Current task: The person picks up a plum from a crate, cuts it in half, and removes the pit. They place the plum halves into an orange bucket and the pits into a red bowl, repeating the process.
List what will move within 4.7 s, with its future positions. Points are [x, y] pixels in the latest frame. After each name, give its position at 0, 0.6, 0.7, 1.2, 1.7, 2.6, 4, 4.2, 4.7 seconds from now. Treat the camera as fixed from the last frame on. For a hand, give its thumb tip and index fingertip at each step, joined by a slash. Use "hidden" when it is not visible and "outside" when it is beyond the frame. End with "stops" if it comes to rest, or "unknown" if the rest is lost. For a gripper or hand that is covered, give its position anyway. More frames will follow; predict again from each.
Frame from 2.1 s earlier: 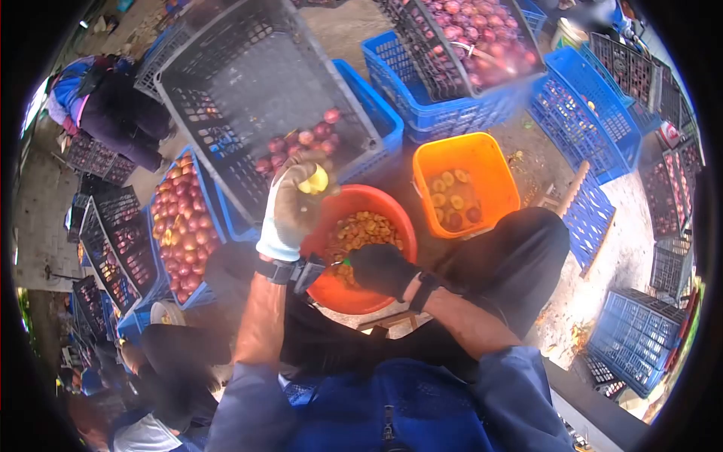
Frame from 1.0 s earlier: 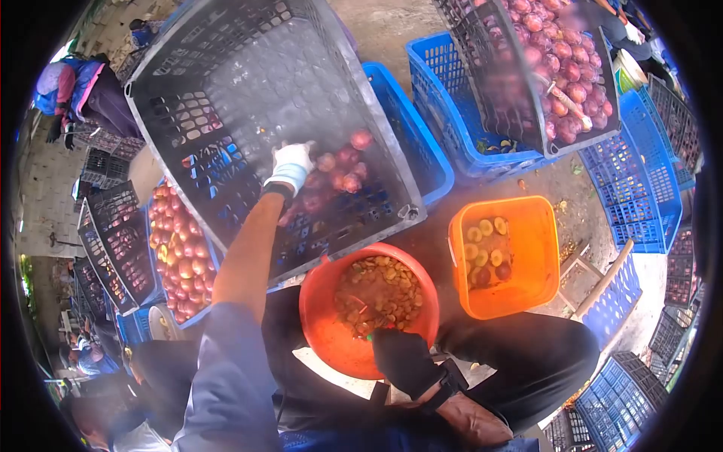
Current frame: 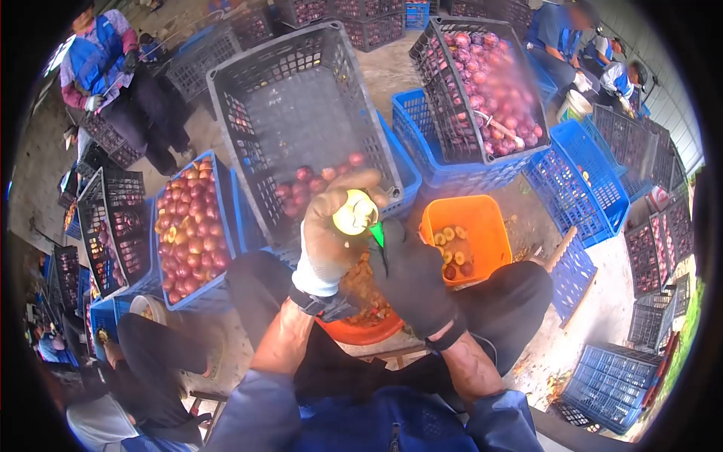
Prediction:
green-handled pitting tool: [376, 232] [344, 247] [343, 248] [352, 236] [365, 243] [366, 270] [366, 275] [366, 271] [368, 269]
yellow-fleshed plum half: [354, 212] [331, 226] [332, 226] [341, 218] [353, 226] [352, 226] hidden hidden hidden
left hand: [365, 217]/[366, 190] [337, 214]/[355, 202] [337, 215]/[353, 203] [334, 208]/[350, 194] [345, 197]/[367, 214] [341, 198]/[360, 213] [334, 166]/[336, 167] [326, 156]/[328, 150] [350, 177]/[349, 169]
right hand: [372, 246]/[384, 235] [340, 264]/[352, 253] [338, 264]/[350, 254] [348, 257]/[349, 268] [356, 258]/[358, 262] [364, 286]/[363, 284] [362, 285]/[364, 292] [362, 280]/[364, 288] [362, 275]/[363, 282]

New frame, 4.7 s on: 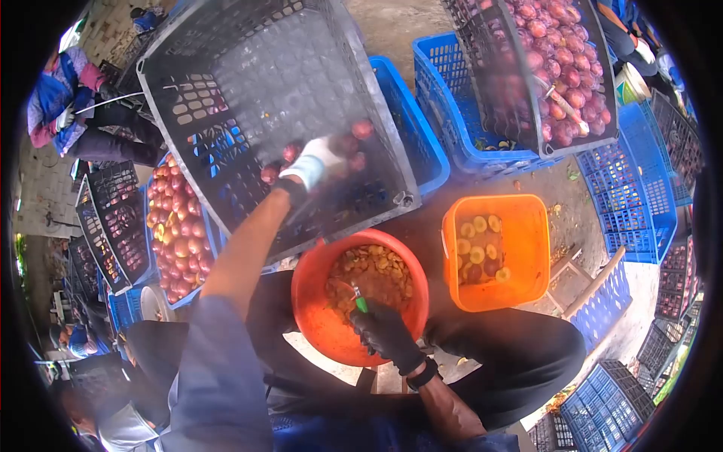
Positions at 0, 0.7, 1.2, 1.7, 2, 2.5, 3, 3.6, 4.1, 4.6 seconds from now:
green-handled pitting tool: [361, 304] [377, 285] hidden hidden hidden [266, 351] [266, 351] hidden hidden hidden
curved-blade knife: hidden [384, 297] [384, 297] [371, 275] [372, 275] [322, 213] [316, 215] [352, 195] [330, 249] [324, 334]
red plum, cut to a half with pit: hidden [264, 244] [208, 236] [204, 239] [208, 246] [215, 281] [222, 279] [226, 298] [231, 316] [199, 446]
left hand: [347, 164]/[348, 148] [260, 258]/[274, 214] [194, 247]/[216, 208] [183, 237]/[209, 209] [179, 230]/[209, 218] [190, 255]/[221, 257] [202, 258]/[232, 260] [221, 251]/[247, 245] [208, 300]/[237, 292] [159, 441]/[187, 429]
right hand: [353, 314]/[355, 320] [374, 293]/[378, 290] [361, 276]/[363, 274] [350, 293]/[356, 289] [343, 313]/[347, 306] [244, 313]/[243, 287] [247, 294]/[249, 278] [260, 282]/[270, 273] [252, 379]/[239, 378] outside

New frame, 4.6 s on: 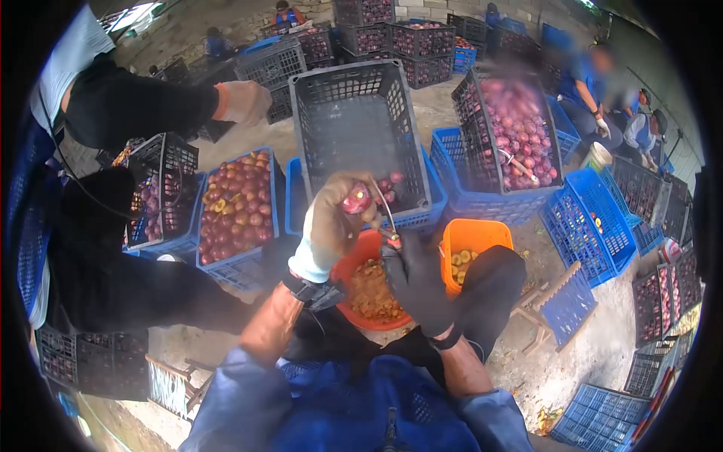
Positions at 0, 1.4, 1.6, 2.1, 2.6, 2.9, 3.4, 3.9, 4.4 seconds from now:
curved-blade knife: [391, 228] [377, 227] [359, 206] [365, 214] [371, 224] [379, 228] [382, 235] [391, 271] hidden
red plum, cut to a half with pit: [357, 198] hidden hidden hidden [366, 230] [372, 230] [377, 230] [365, 228] [373, 231]
left hand: [340, 181]/[367, 178] [333, 208]/[347, 205] [347, 215]/[350, 212] [349, 221]/[362, 217] [382, 245]/[379, 218] [383, 230]/[390, 216] [386, 238]/[385, 214] [366, 237]/[372, 214] [374, 225]/[380, 221]
right hand: [384, 249]/[390, 244] [345, 246]/[349, 230] [354, 249]/[357, 235] [359, 258]/[365, 243] [368, 265]/[374, 252] [374, 261]/[379, 249] [378, 263]/[385, 258] [393, 249]/[398, 242] [385, 220]/[394, 220]

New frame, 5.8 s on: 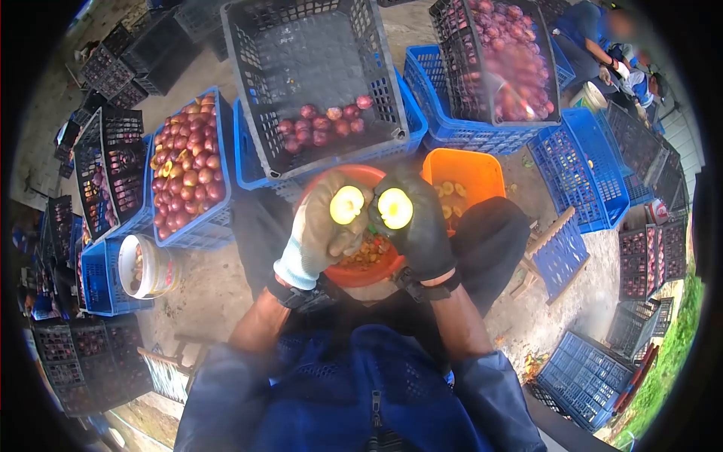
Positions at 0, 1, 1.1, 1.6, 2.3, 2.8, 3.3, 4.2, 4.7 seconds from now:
green-handled pitting tool: [372, 229] [360, 210] [358, 209] [358, 175] [313, 166] [301, 161] [303, 169] [350, 211] [364, 223]
red plum, cut to a half with pit: [347, 205] [290, 146] [284, 143] [292, 140] [295, 146] [294, 143] [300, 154] [425, 171] hidden
left hand: [338, 183]/[366, 197] [274, 136]/[298, 133] [273, 138]/[290, 131] [281, 127]/[298, 125] [287, 128]/[303, 131] [285, 128]/[300, 133] [296, 129]/[313, 150] [423, 150]/[434, 158] [296, 118]/[311, 121]
right hand: [366, 215]/[378, 198] [361, 211]/[366, 213] [358, 215]/[362, 214] [356, 182]/[350, 178] [316, 175]/[324, 170] [293, 175]/[300, 178] [300, 176]/[298, 190] [345, 238]/[344, 240] [366, 230]/[365, 226]

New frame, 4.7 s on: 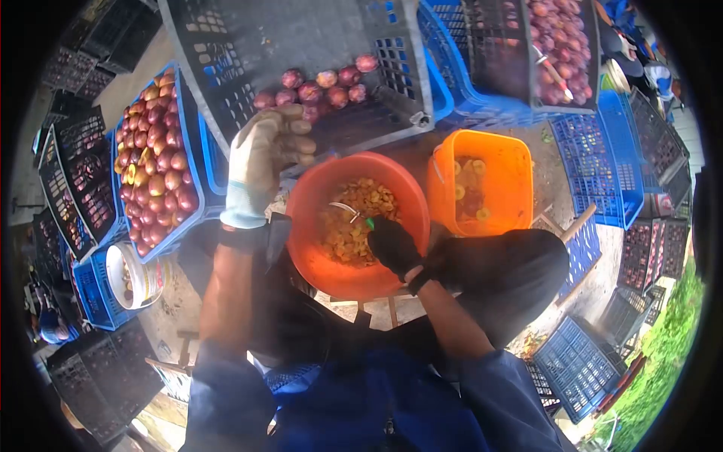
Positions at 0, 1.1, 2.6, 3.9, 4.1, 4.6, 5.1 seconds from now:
green-handled pitting tool: [371, 224] [352, 228] [359, 217] [383, 225] [387, 229] [409, 229] [386, 245]
yellow-fleshed plum half: hidden hidden hidden [373, 203] [373, 220] [389, 217] [374, 211]
left hand: [271, 115]/[295, 112] [302, 68]/[299, 58] [322, 108]/[316, 99] [379, 167]/[406, 159] [394, 203]/[406, 190] [400, 187]/[410, 173] [367, 165]/[394, 184]
right hand: [373, 234]/[371, 227] [354, 235]/[357, 231] [359, 225]/[364, 222] [390, 238]/[405, 231] [401, 244]/[414, 223] [399, 259]/[402, 242] [377, 269]/[367, 274]

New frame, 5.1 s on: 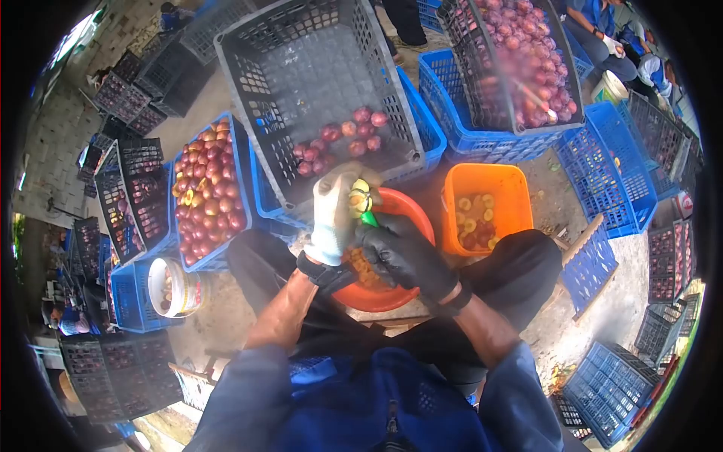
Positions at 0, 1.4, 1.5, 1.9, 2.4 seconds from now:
green-handled pitting tool: [368, 219] [371, 250] [370, 254] [367, 258] [373, 262]
left hand: [351, 166]/[373, 182] [342, 166]/[344, 162] [347, 168]/[348, 165] [354, 173]/[351, 168] [355, 171]/[353, 166]
right hand: [361, 234]/[357, 242] [375, 260]/[377, 256] [378, 261]/[379, 256] [367, 264]/[372, 260] [380, 269]/[383, 260]

